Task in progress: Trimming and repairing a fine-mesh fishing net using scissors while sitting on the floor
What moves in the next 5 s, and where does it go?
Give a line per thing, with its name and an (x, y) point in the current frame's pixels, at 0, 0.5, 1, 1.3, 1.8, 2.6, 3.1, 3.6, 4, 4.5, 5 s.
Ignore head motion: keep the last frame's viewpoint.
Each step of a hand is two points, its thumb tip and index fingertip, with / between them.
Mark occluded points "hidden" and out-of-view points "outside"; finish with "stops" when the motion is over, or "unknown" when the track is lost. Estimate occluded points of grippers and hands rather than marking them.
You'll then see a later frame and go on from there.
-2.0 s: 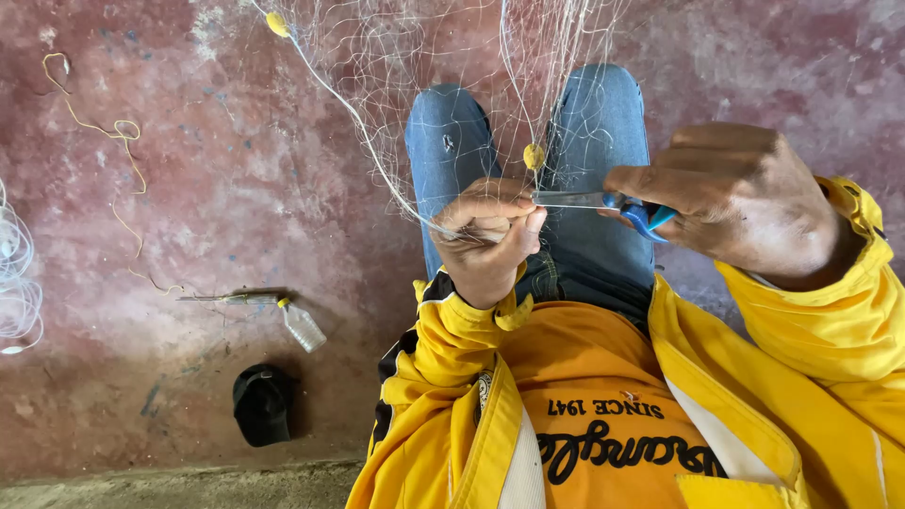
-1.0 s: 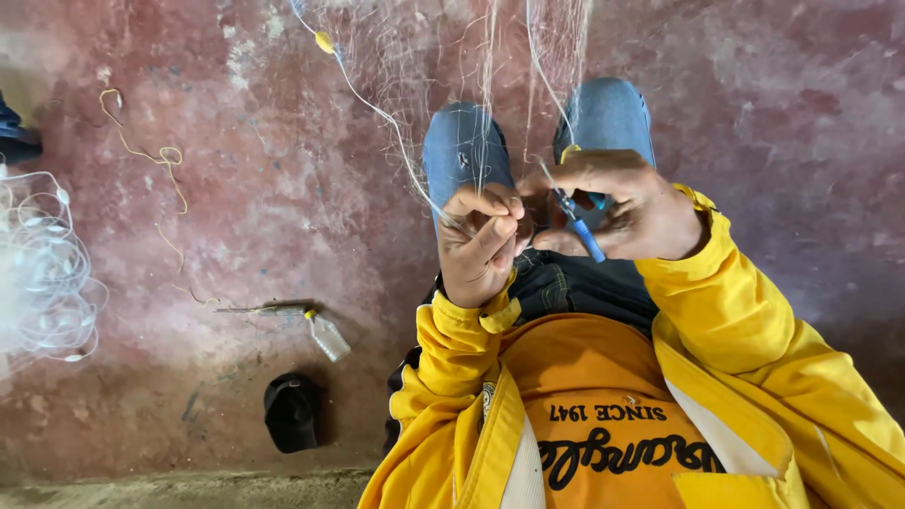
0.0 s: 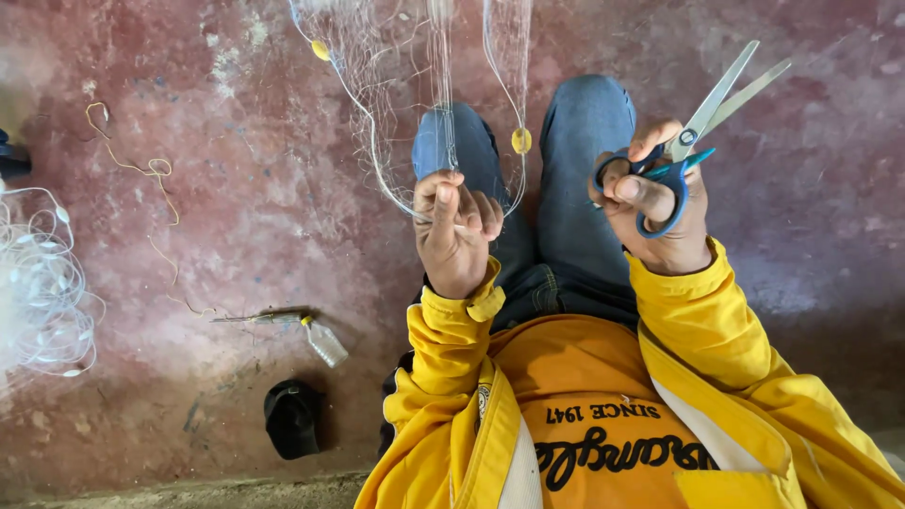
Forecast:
blue-handled scissors: (679, 147) (615, 120) (584, 152) (571, 174) (568, 190) (579, 193) (588, 197) (595, 200) (575, 204) (621, 184) (541, 247)
fine-mesh fishing net with yellow floats: (438, 92) (424, 103) (416, 116) (421, 122) (432, 125) (433, 141) (431, 140) (425, 140) (406, 143) (385, 152) (385, 157)
small teal tool: (684, 164) (631, 139) (608, 163) (593, 185) (590, 198) (600, 200) (610, 202) (614, 207) (593, 209) (641, 198) (574, 248)
left hand: (445, 190)/(457, 178) (463, 211)/(476, 204) (422, 214)/(434, 213) (409, 216)/(418, 217) (415, 204)/(419, 201) (421, 205)/(427, 202) (413, 208)/(417, 208) (419, 221)/(421, 203) (383, 232)/(384, 224) (388, 240)/(376, 243) (400, 254)/(379, 261)
right hand: (617, 184)/(642, 159) (548, 168)/(584, 112) (525, 185)/(561, 143) (510, 202)/(534, 171) (509, 221)/(528, 193) (520, 218)/(540, 193) (532, 221)/(551, 196) (537, 225)/(555, 203) (526, 232)/(534, 206) (568, 200)/(586, 180) (508, 268)/(511, 233)

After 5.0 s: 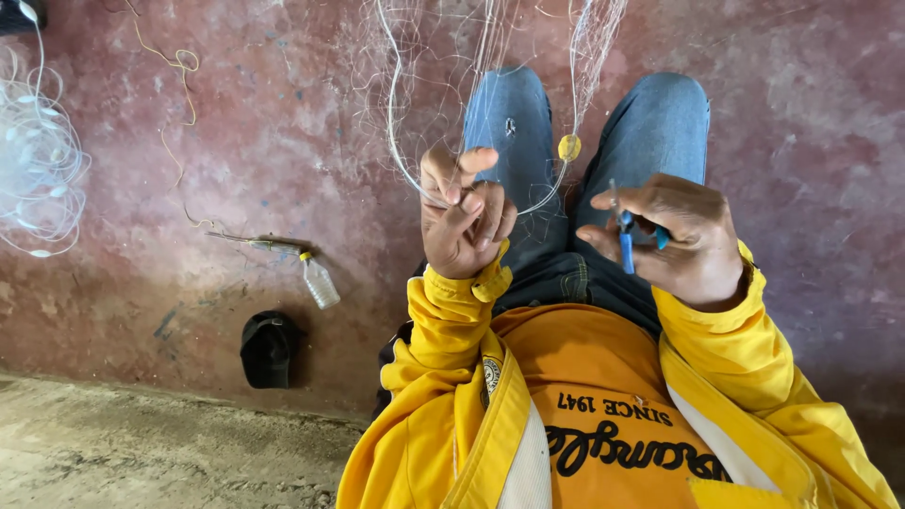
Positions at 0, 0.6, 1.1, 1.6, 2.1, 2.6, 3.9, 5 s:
blue-handled scissors: (624, 226) (595, 206) (598, 200) (596, 196) (604, 177) (674, 224) (675, 232) (647, 243)
fine-mesh fishing net with yellow floats: (492, 88) (512, 85) (511, 82) (522, 68) (519, 64) (581, 58) (630, 32) (576, 76)
small teal tool: (660, 235) (628, 226) (629, 219) (630, 213) (619, 168) (697, 227) (695, 238) (664, 244)
left hand: (478, 196)/(453, 198) (511, 218)/(486, 214) (519, 216)/(492, 212) (511, 209)/(486, 203) (485, 199)/(482, 183) (472, 58)/(558, 26) (632, 105)/(642, 92) (548, 137)/(553, 143)
right hand: (579, 240)/(597, 203) (575, 205)/(582, 178) (584, 191)/(587, 175) (571, 195)/(582, 178) (575, 187)/(582, 114) (635, 235)/(649, 193) (639, 243)/(651, 190) (612, 256)/(626, 199)

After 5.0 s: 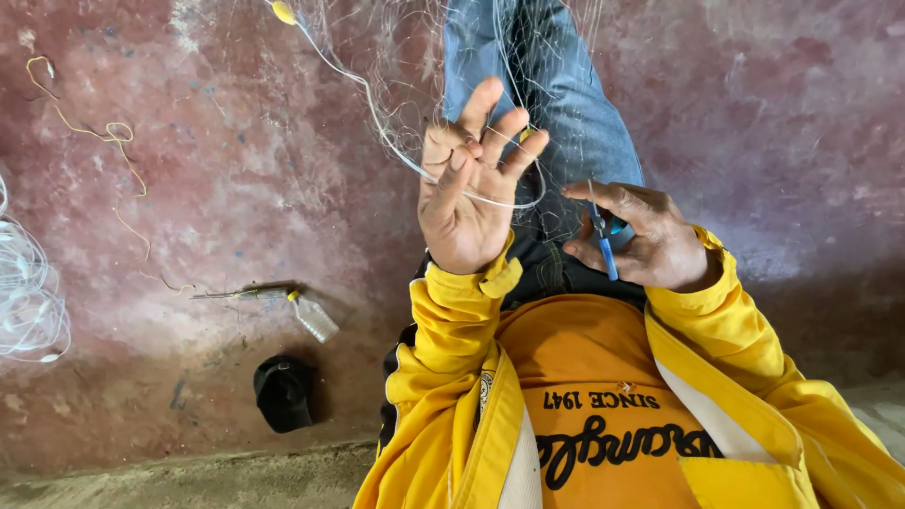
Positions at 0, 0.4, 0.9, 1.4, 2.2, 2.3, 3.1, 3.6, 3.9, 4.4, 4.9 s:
blue-handled scissors: (600, 230) (682, 210) (680, 227) (591, 211) (615, 180) (614, 175) (616, 153) (564, 202) (574, 217) (586, 224) (576, 229)
fine-mesh fishing net with yellow floats: (481, 85) (458, 88) (421, 101) (416, 121) (455, 83) (458, 87) (454, 74) (443, 54) (459, 61) (454, 80) (468, 79)
small teal tool: (617, 228) (704, 210) (674, 211) (639, 214) (672, 191) (673, 185) (665, 167) (589, 193) (596, 210) (607, 219) (602, 230)
left hand: (467, 158)/(473, 163) (474, 184)/(480, 176) (446, 158)/(429, 180) (496, 217)/(474, 231) (525, 180)/(498, 205) (520, 178)/(498, 203) (523, 162)/(496, 187) (453, 147)/(435, 152) (445, 146)/(438, 147) (451, 147)/(443, 158) (483, 136)/(468, 142)
right hand: (570, 249)/(568, 192) (626, 252)/(639, 162) (628, 266)/(616, 174) (587, 260)/(569, 197) (673, 161)/(589, 147) (665, 175)/(599, 138) (646, 130)/(608, 124) (543, 232)/(521, 169) (550, 236)/(541, 171) (559, 248)/(549, 182) (558, 253)/(547, 187)

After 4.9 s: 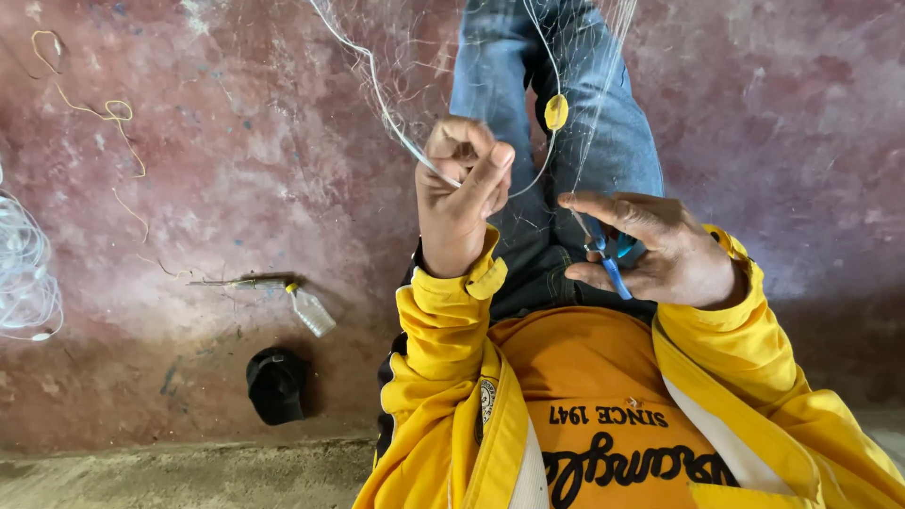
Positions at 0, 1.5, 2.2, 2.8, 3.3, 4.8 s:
blue-handled scissors: (595, 246) (606, 249) (614, 253) (620, 269) (619, 270) (621, 263)
fine-mesh fishing net with yellow floats: (495, 85) (499, 62) (499, 75) (531, 50) (524, 60) (521, 84)
small teal tool: (622, 249) (629, 252) (634, 256) (638, 272) stops
left hand: (507, 145)/(491, 150) (494, 137)/(507, 129) (531, 145)/(544, 120) (570, 112)/(593, 62) (582, 153)/(576, 143) (542, 162)/(542, 163)
right hand: (573, 269)/(569, 201) (585, 267)/(578, 205) (591, 274)/(584, 209) (594, 299)/(587, 228) (597, 289)/(586, 225) (599, 288)/(593, 220)

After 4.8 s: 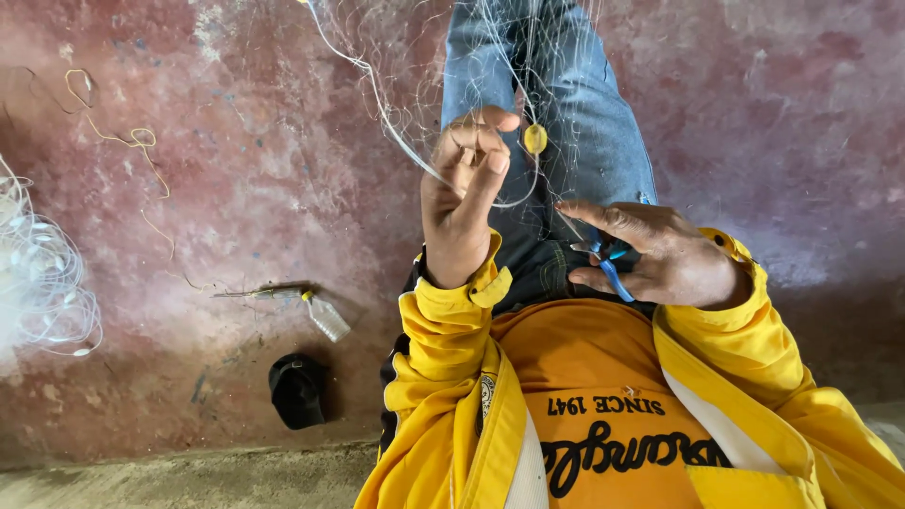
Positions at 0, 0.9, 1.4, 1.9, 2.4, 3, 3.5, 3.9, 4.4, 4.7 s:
blue-handled scissors: (594, 250) (592, 251) (700, 206) (587, 225) (588, 217) (594, 212) (593, 210) (590, 229) (607, 179) (570, 233)
fine-mesh fishing net with yellow floats: (478, 85) (474, 78) (456, 79) (441, 91) (419, 102) (430, 104) (428, 107) (432, 106) (455, 104) (454, 100)
small teal tool: (617, 254) (612, 254) (734, 224) (623, 225) (631, 220) (639, 212) (636, 213) (630, 233) (623, 192) (593, 231)
left hand: (497, 157)/(500, 158) (505, 156)/(510, 126) (510, 148)/(514, 149) (501, 168)/(479, 164) (505, 175)/(483, 177) (503, 175)/(482, 174) (497, 172)/(479, 167) (455, 167)/(440, 165) (467, 178)/(451, 172) (430, 157)/(416, 142)
right hand: (577, 276)/(562, 210) (576, 270)/(562, 203) (661, 269)/(645, 216) (578, 284)/(551, 244) (578, 277)/(557, 240) (585, 272)/(560, 230) (586, 274)/(558, 231) (581, 287)/(562, 250) (567, 234)/(564, 123) (545, 266)/(540, 233)

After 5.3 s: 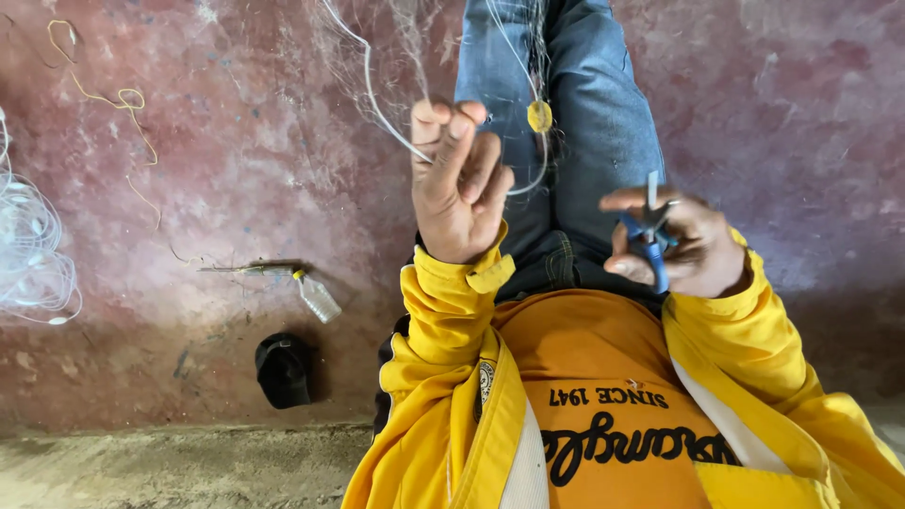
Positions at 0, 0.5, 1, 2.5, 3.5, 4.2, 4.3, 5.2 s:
blue-handled scissors: (652, 233) (581, 235) (599, 249) (651, 238) (611, 247) (601, 236) stops
fine-mesh fishing net with yellow floats: (460, 73) (460, 74) (516, 71) (505, 77) (502, 82) (500, 83) (500, 83) (495, 90)
small teal tool: (610, 226) (605, 232) (622, 244) (666, 241) (642, 249) (635, 241) stops
left hand: (459, 124)/(448, 115) (450, 120)/(438, 117) (485, 119)/(515, 88) (520, 147)/(530, 143) (528, 182)/(538, 171) (533, 186)/(543, 178) (536, 186)/(542, 178) (539, 183)/(549, 172)
right hand: (612, 264)/(607, 203) (562, 264)/(550, 191) (576, 282)/(569, 205) (615, 283)/(611, 194) (589, 290)/(575, 258) (573, 273)/(572, 248) (574, 271)/(573, 252) (574, 272)/(582, 261)

